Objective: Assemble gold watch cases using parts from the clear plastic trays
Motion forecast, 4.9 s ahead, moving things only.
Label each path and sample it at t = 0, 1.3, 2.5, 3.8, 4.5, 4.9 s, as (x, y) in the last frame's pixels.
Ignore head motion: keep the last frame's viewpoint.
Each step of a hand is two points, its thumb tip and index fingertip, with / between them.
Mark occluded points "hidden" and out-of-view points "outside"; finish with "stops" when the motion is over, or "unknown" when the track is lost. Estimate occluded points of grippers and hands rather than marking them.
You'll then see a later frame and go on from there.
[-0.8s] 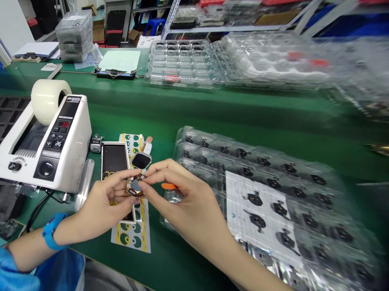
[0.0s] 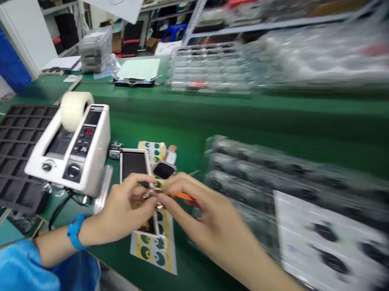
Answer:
orange plastic pry stick: (182, 196) (201, 230) (205, 251) (202, 237) (196, 196) (189, 194)
gold watch case: (155, 196) (150, 199) (142, 201) (159, 193) (161, 201) (164, 204)
left hand: (158, 197)/(163, 188) (156, 203)/(165, 193) (166, 206)/(153, 201) (42, 201)/(44, 216) (163, 204)/(154, 220) (160, 205)/(153, 222)
right hand: (165, 193)/(169, 206) (173, 207)/(163, 200) (174, 205)/(166, 212) (165, 224)/(165, 227) (186, 203)/(175, 213) (177, 202)/(170, 214)

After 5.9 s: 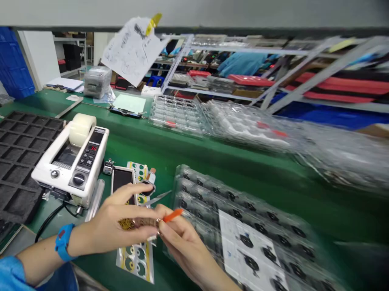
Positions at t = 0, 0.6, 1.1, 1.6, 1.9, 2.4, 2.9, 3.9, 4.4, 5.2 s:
orange plastic pry stick: (172, 216) (183, 184) (190, 165) (265, 210) (242, 229) (172, 237) (240, 241) (195, 203) (224, 207) (171, 219)
gold watch case: (146, 223) (161, 180) (169, 155) stops
gold watch case: hidden (25, 156) (54, 149) (96, 167) (149, 189) (148, 189) (153, 204) (156, 214) (153, 210) (154, 208)
left hand: (156, 230)/(167, 221) (30, 185)/(40, 180) (61, 142)/(59, 143) unknown

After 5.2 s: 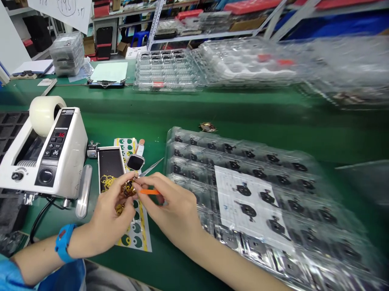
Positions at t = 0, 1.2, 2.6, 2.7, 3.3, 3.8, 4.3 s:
orange plastic pry stick: (152, 192) (241, 135) (154, 175) (153, 176) (139, 179) (163, 205) (154, 200)
gold watch case: (129, 188) (111, 177) (128, 180) (128, 180) (124, 185) (115, 183) (122, 187)
left hand: (132, 199)/(137, 173) (115, 177)/(115, 164) (129, 186)/(132, 170) (132, 186)/(131, 172) (131, 182)/(121, 177) (121, 182)/(115, 185) (135, 188)/(130, 179)
right hand: (140, 183)/(135, 188) (237, 136)/(233, 138) (135, 176)/(136, 187) (134, 176)/(136, 186) (131, 178)/(134, 182) (142, 187)/(139, 187) (135, 185)/(128, 186)

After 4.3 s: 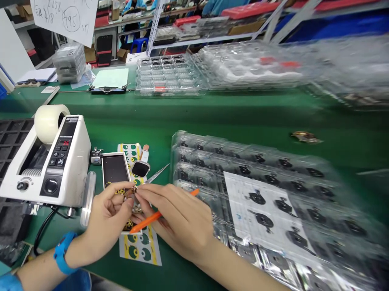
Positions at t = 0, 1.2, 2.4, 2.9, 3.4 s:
orange plastic pry stick: (164, 212) (176, 212) (172, 205) (173, 210) (175, 216)
gold watch case: (129, 196) (131, 201) (131, 201) (135, 201) (140, 200)
left hand: (143, 198)/(137, 188) (139, 194)/(127, 196) (123, 197)/(135, 189) (22, 227)/(54, 215) (44, 231)/(52, 242)
right hand: (143, 195)/(135, 196) (149, 192)/(147, 190) (130, 200)/(145, 219) unknown

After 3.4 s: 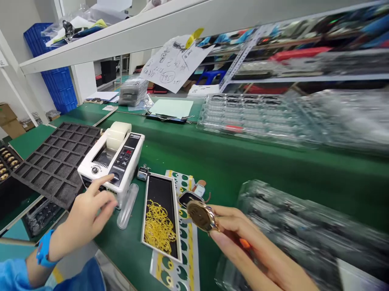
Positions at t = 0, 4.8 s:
gold watch case: (202, 216) (291, 176)
left hand: (108, 200)/(112, 211) (169, 201)/(179, 196)

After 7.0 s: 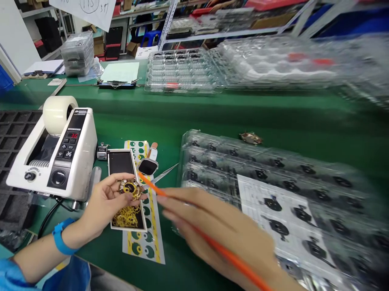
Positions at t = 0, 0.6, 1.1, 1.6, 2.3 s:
orange plastic pry stick: (204, 235) (175, 231) (160, 202) (181, 205) (231, 165)
gold watch case: (131, 189) (129, 197) (137, 195) (131, 184) (122, 179)
left hand: (141, 194)/(136, 178) (140, 195)/(136, 191) (139, 204)/(145, 180) (129, 191)/(134, 171) (131, 186)/(121, 167)
right hand: (169, 206)/(150, 204) (156, 208)/(144, 207) (150, 192)/(145, 194) (152, 201)/(158, 214) (239, 165)/(222, 163)

